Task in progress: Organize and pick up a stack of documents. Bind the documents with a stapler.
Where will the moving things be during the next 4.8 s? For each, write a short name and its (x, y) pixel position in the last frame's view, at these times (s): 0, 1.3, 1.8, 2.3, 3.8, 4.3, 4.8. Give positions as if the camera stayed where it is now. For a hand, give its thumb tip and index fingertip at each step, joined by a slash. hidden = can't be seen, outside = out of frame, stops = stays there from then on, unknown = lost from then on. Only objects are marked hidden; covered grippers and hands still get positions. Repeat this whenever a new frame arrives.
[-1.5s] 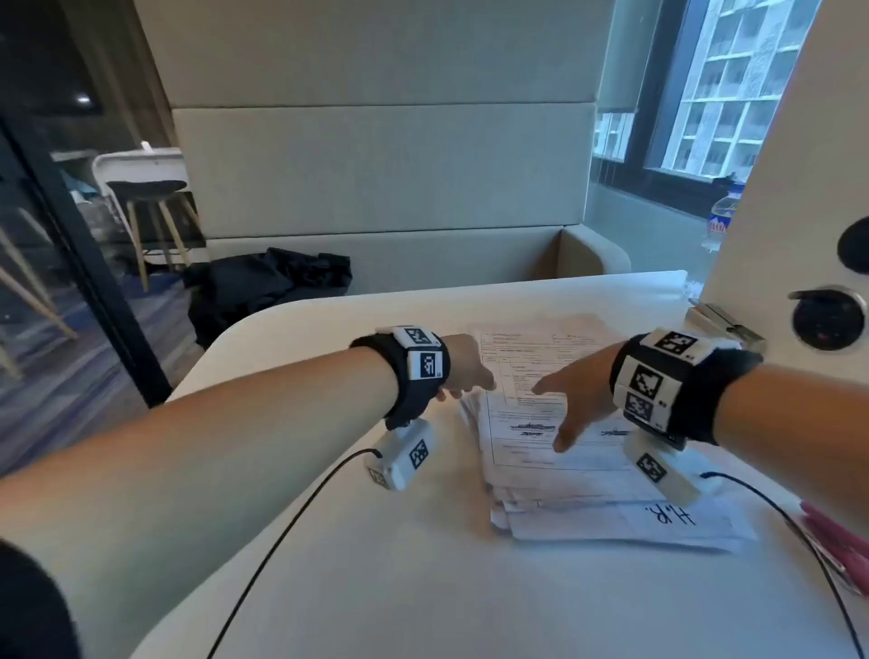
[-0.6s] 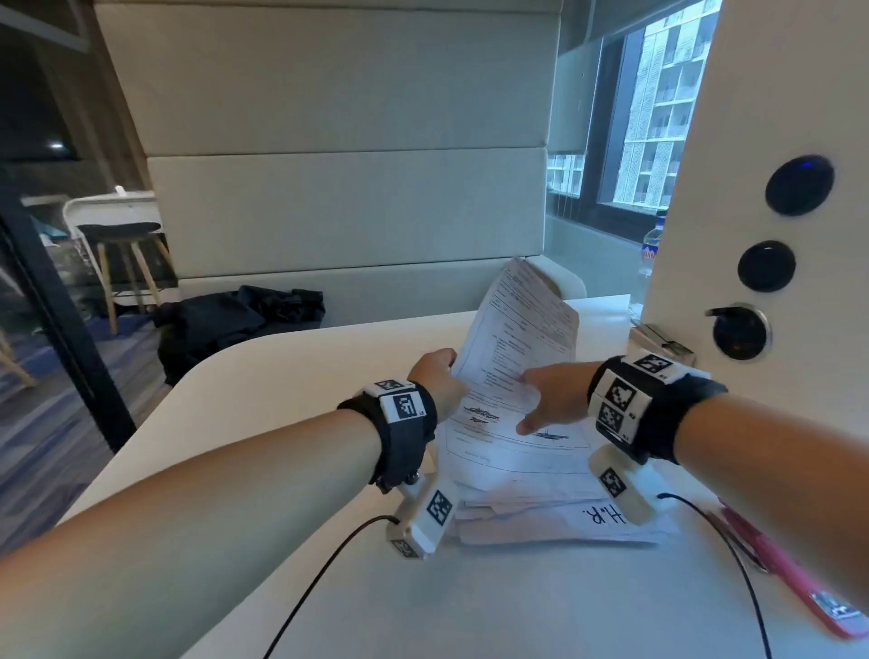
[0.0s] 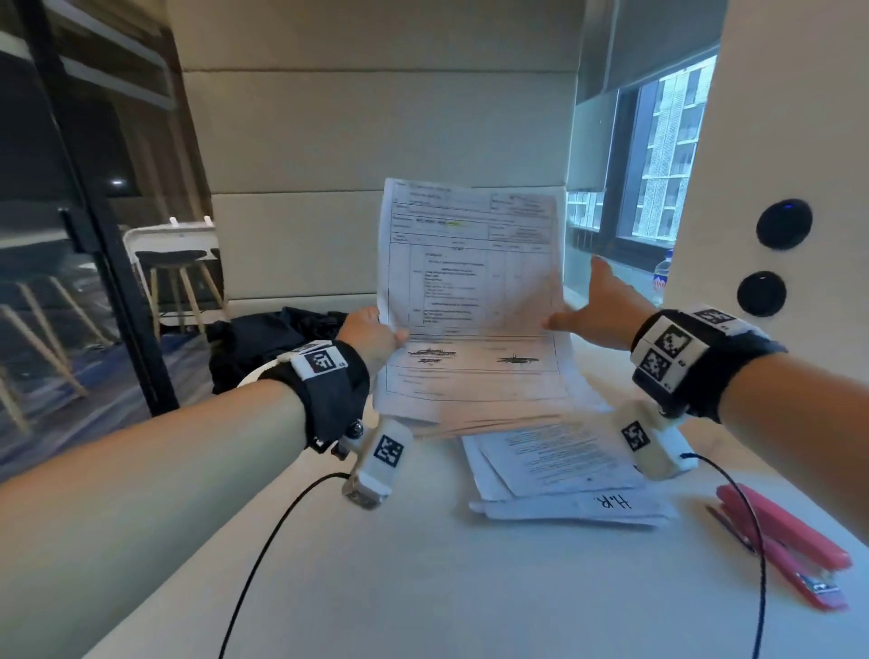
stack of printed forms: (472, 302) (332, 433) (335, 562) (313, 614) stops
red stapler: (781, 541) (781, 541) (781, 541) (763, 544) (436, 544) (424, 546) (404, 548)
left hand: (413, 334)/(405, 329) (317, 349)/(298, 356) (335, 486)/(335, 481) (418, 583)/(434, 504) (393, 621)/(405, 496) (399, 619)/(421, 499) (400, 618)/(423, 512)
right hand: (544, 320)/(598, 262) (450, 375)/(440, 366) (600, 485)/(596, 441) (714, 532)/(725, 510) (437, 557)/(441, 531) (426, 561)/(423, 528) (409, 566)/(405, 537)

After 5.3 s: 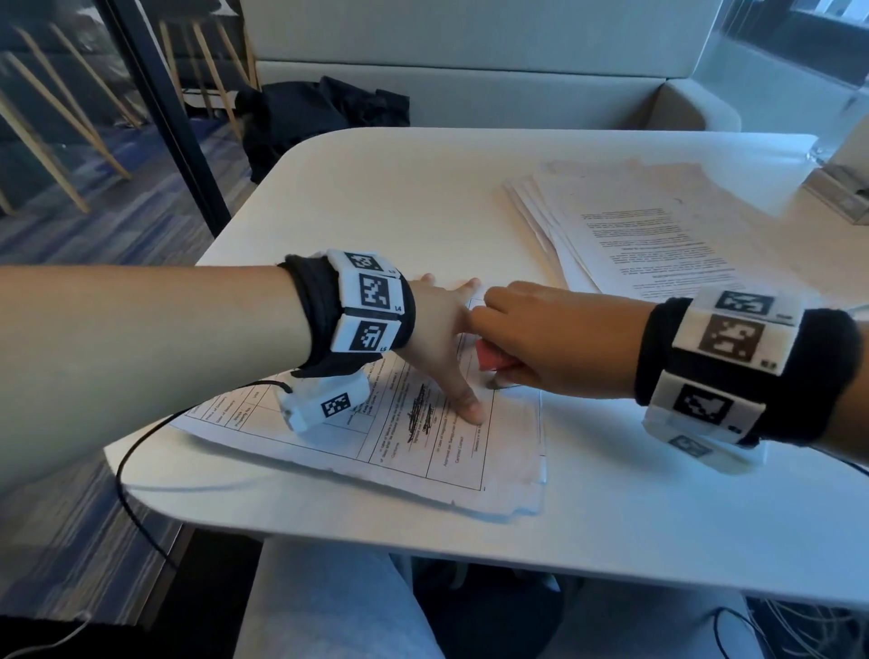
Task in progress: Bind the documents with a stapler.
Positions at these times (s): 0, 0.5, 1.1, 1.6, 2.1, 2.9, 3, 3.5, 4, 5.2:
red stapler: (497, 356) (492, 372) (501, 354) (512, 360) (501, 353) (486, 355) (488, 354) (491, 361) (487, 357) (532, 349)
left hand: (487, 425)/(494, 350) (492, 417)/(497, 378) (488, 423)/(506, 322) (494, 418)/(517, 317) (508, 428)/(519, 329) (508, 427)/(514, 347) (509, 426)/(516, 348) (508, 421)/(518, 349) (509, 429)/(514, 361) (481, 383)/(494, 340)
right hand: (481, 377)/(485, 354) (510, 356)/(505, 364) (489, 368)/(498, 338) (516, 372)/(521, 365) (502, 371)/(505, 343) (485, 373)/(480, 335) (487, 374)/(480, 335) (487, 379)/(461, 353) (484, 367)/(474, 341) (503, 369)/(513, 342)

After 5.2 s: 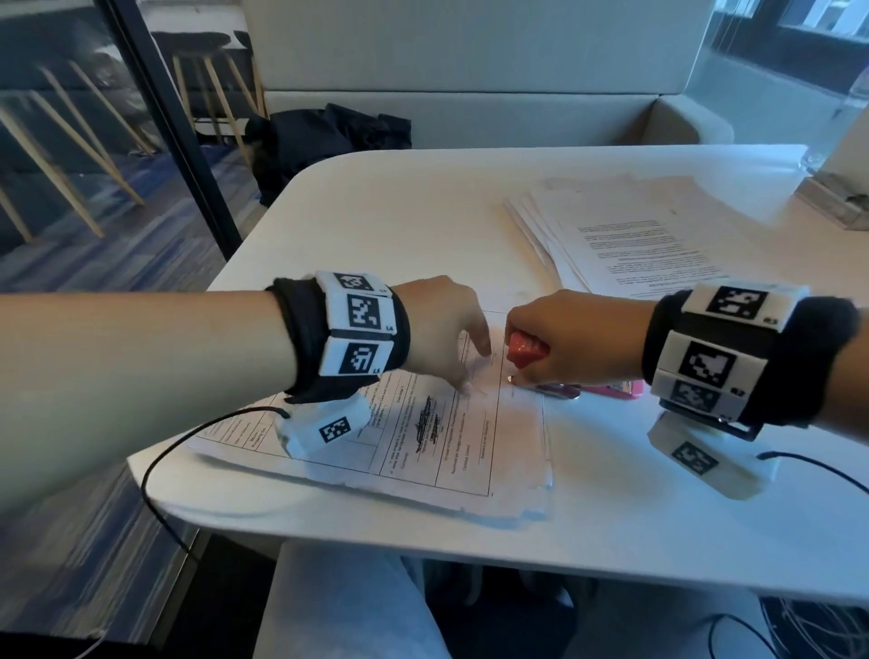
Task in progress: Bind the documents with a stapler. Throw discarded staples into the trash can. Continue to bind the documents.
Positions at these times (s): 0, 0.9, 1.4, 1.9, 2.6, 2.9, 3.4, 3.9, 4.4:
red stapler: (532, 356) (530, 373) (530, 373) (530, 373) (530, 373) (530, 373) (530, 373) (530, 373) (583, 370)
left hand: (484, 390)/(496, 349) (489, 375)/(482, 385) (458, 352)/(457, 364) unknown
right hand: (505, 376)/(514, 351) (500, 419)/(470, 370) (511, 427)/(482, 373) unknown

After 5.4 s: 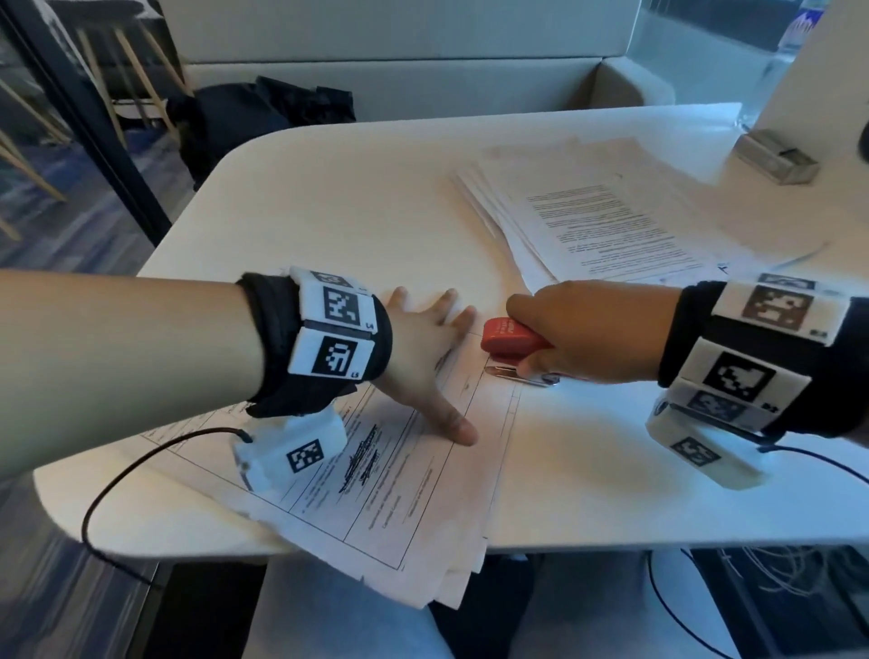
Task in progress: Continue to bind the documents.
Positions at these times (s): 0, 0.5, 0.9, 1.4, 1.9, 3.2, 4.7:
red stapler: (516, 344) (497, 344) (492, 340) (482, 338) (494, 340) (484, 337) (507, 341)
left hand: (477, 436)/(469, 300) (479, 434)/(475, 305) (481, 436)/(482, 309) (480, 437)/(483, 315) (475, 436)/(474, 303) (478, 438)/(480, 321) (453, 400)/(475, 318)
right hand: (511, 362)/(526, 331) (489, 359)/(502, 324) (481, 355)/(494, 313) (473, 354)/(480, 304) (474, 357)/(492, 322) (480, 366)/(462, 335) (475, 364)/(474, 309)

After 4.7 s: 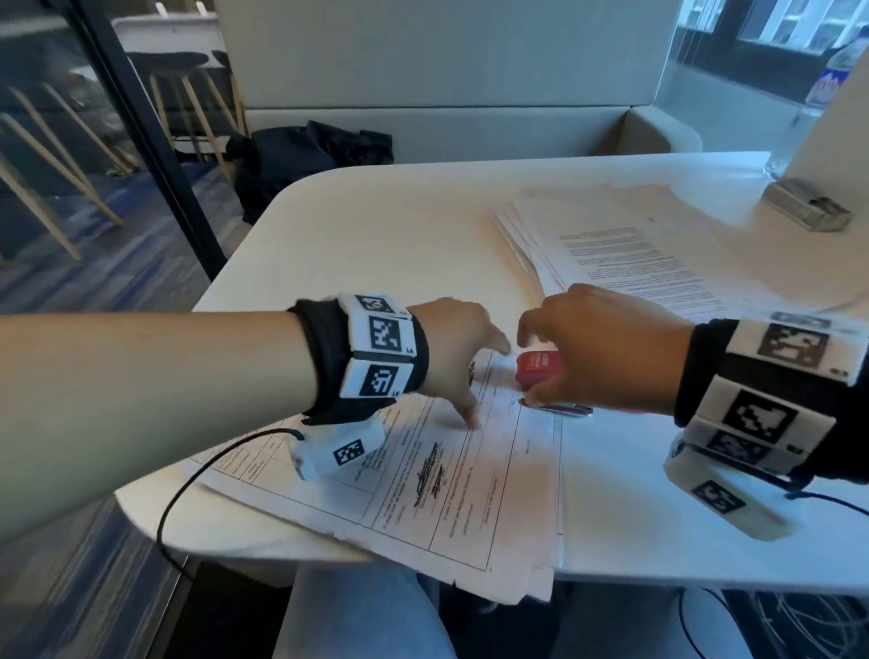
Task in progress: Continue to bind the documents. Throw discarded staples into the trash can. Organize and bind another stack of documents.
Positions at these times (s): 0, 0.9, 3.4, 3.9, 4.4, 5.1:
stack of printed forms: (396, 448) (396, 448) (396, 448) (396, 448) (394, 440) (421, 224)
red stapler: (543, 372) (538, 376) hidden hidden (589, 383) (697, 325)
left hand: (490, 426)/(511, 349) (509, 381)/(504, 382) unknown
right hand: (513, 392)/(512, 340) (526, 426)/(517, 362) unknown

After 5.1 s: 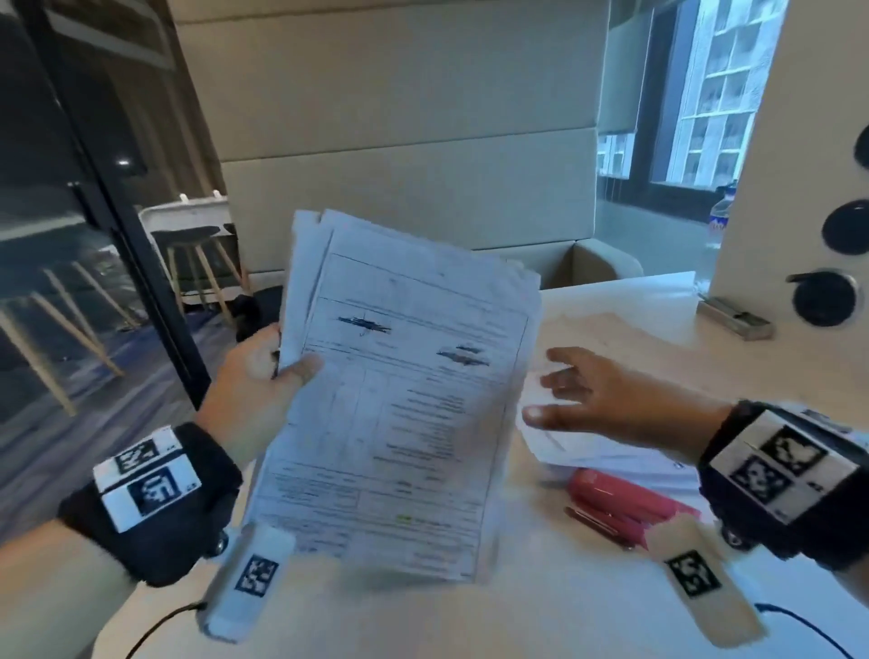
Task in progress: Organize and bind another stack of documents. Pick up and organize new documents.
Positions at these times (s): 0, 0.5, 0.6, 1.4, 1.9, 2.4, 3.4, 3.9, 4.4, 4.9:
stack of printed forms: (394, 401) (453, 377) (454, 400) (445, 373) (450, 386) (449, 425) (573, 506) (448, 439) (364, 438) (354, 437)
red stapler: (627, 508) (627, 508) (627, 508) (627, 508) (627, 508) (600, 469) (471, 206) (523, 265) (491, 516) (512, 524)
left hand: (320, 353)/(330, 331) (340, 326)/(317, 278) (349, 342)/(331, 287) (340, 312)/(347, 290) (384, 392)/(387, 377) (361, 384)/(369, 366) (465, 416)/(488, 428) (365, 373)/(376, 381) (334, 403)/(286, 381) (367, 452)/(336, 406)
right hand: (519, 415)/(537, 353) (495, 303)/(499, 269) (478, 322)/(483, 297) (479, 271)/(483, 268) (494, 456)/(492, 409) (601, 472)/(607, 465) (508, 147)/(459, 233) (509, 232)/(523, 241) (505, 544)/(484, 510) (504, 555)/(515, 523)

